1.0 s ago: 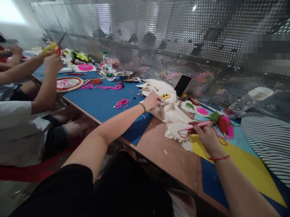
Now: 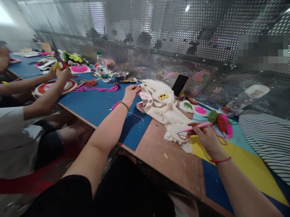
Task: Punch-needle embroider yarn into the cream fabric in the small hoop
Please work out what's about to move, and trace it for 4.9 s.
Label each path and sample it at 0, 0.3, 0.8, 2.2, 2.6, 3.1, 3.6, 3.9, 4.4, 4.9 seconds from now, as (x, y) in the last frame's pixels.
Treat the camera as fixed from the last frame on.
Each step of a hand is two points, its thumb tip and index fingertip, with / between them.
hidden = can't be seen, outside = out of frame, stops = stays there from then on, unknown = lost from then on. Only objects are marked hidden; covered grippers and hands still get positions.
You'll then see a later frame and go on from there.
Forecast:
pink punch needle: (199, 126) (199, 126) (198, 127) (207, 124) (203, 127) (208, 128) (205, 126) (204, 127) (222, 127) (234, 125)
pink yarn strand: (116, 106) (116, 106) (116, 106) (150, 104) (190, 118) (165, 111) (160, 118) (183, 122) (189, 123) (174, 103)
short red yarn scrap: hidden hidden hidden (157, 83) (191, 101) (163, 98) (165, 104) (186, 110) (184, 107) (140, 95)
orange yarn strand: (222, 140) (222, 141) (223, 141) hidden (228, 141) (229, 141) (229, 141) (229, 141) (217, 139) (207, 138)
left hand: (140, 88)/(141, 90) (133, 91)/(135, 93) (127, 95)/(126, 94) (153, 77)/(159, 81) (189, 99)/(199, 98) (157, 96)/(158, 95) (162, 99)/(166, 100) (183, 106)/(188, 106) (175, 104)/(176, 106) (133, 92)/(134, 92)
right hand: (190, 125)/(187, 126) (190, 125)/(187, 126) (190, 125)/(187, 127) (206, 118)/(201, 124) (201, 121)/(192, 119) (206, 119)/(204, 124) (199, 122)/(196, 122) (191, 127)/(191, 124) (212, 125)/(208, 125) (232, 122)/(230, 124)

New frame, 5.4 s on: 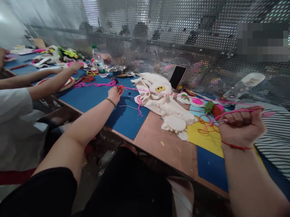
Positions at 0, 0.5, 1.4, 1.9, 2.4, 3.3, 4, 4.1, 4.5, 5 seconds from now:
pink punch needle: (248, 118) (243, 116) (232, 116) (232, 117) (232, 116) (247, 113) (214, 112) (217, 112) (221, 114) (221, 112)
pink yarn strand: (174, 96) (183, 120) (183, 121) (183, 121) (187, 122) (191, 121) (183, 110) (182, 93) (175, 89) (177, 96)
pink yarn strand: (140, 105) (140, 105) (139, 92) (142, 89) (139, 99) (129, 97) stops
short red yarn scrap: (121, 89) (129, 90) stops
orange yarn strand: (206, 126) (209, 130) (202, 127) (201, 126) (201, 124) (211, 126) (197, 126) (197, 127) (198, 124) (201, 126)
right hand: (250, 106)/(252, 124) (242, 108)/(246, 120) (230, 113)/(233, 115) (230, 113)/(233, 117) (229, 113)/(231, 117) (249, 102)/(243, 108) (208, 106)/(208, 113) (213, 104)/(213, 111) (222, 104)/(221, 111) (218, 104)/(217, 108)

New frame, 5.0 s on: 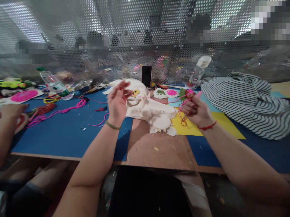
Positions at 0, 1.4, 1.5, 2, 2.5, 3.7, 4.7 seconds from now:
pink punch needle: (193, 101) (178, 112) (179, 109) (180, 107) (174, 114) (196, 99) (185, 107)
pink yarn strand: (152, 99) (123, 93) (109, 87) (148, 111) (157, 119) (169, 105) (175, 115)
orange yarn strand: (183, 119) (192, 110) (194, 109) (195, 110) (190, 108) (181, 116) (179, 121)
left hand: (122, 89)/(126, 84) (113, 89)/(113, 92) (105, 87)/(106, 90) (155, 108)/(152, 110) (164, 123)/(165, 124) (156, 114)/(155, 117) (159, 123)/(165, 105)
right hand: (188, 94)/(190, 98) (172, 114)/(173, 113) (172, 112)/(173, 113) (171, 107)/(167, 108) (161, 115)/(166, 117) (189, 92)/(188, 97) (173, 109)/(171, 113)

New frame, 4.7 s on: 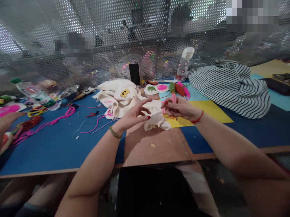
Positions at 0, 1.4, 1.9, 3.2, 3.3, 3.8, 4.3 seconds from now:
pink punch needle: (174, 101) (166, 108) (184, 93) (181, 96) (180, 95) (184, 88) (182, 90)
pink yarn strand: (167, 110) (152, 114) (129, 105) (126, 101) (131, 108) (131, 111) (133, 108)
orange yarn strand: (170, 116) (180, 101) (171, 110) (171, 109) (171, 109) stops
left hand: (151, 120)/(155, 102) (156, 115)/(152, 115) (118, 97)/(118, 97) (131, 101)/(129, 104) (136, 108)/(133, 112) (134, 111)/(132, 114) (136, 103)/(133, 106)
right hand: (164, 104)/(163, 108) (155, 112)/(158, 114) (177, 84)/(177, 90) (183, 80)/(179, 88) (185, 80)/(179, 90) (186, 79)/(177, 86) (181, 82)/(174, 89)

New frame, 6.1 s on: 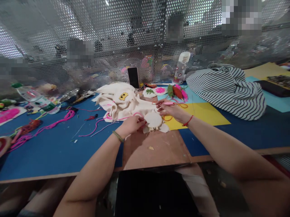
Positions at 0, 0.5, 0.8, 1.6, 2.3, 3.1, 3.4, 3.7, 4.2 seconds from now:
pink punch needle: (168, 104) (181, 98) (174, 104) (166, 115) (176, 96) (172, 98) stops
small hoop with cream fabric: (153, 119) (151, 109) (151, 109) (148, 106) (151, 109) stops
orange yarn strand: (174, 110) (168, 110) (169, 115) (180, 105) (168, 117) stops
left hand: (146, 123)/(144, 125) (143, 114)/(142, 113) (146, 111)/(141, 112) (144, 109)/(140, 110) (147, 112)/(142, 112) stops
right hand: (157, 105)/(157, 105) (171, 96)/(167, 96) (166, 103)/(162, 100) (158, 117)/(151, 115) (173, 91)/(168, 95) (168, 95)/(163, 98) stops

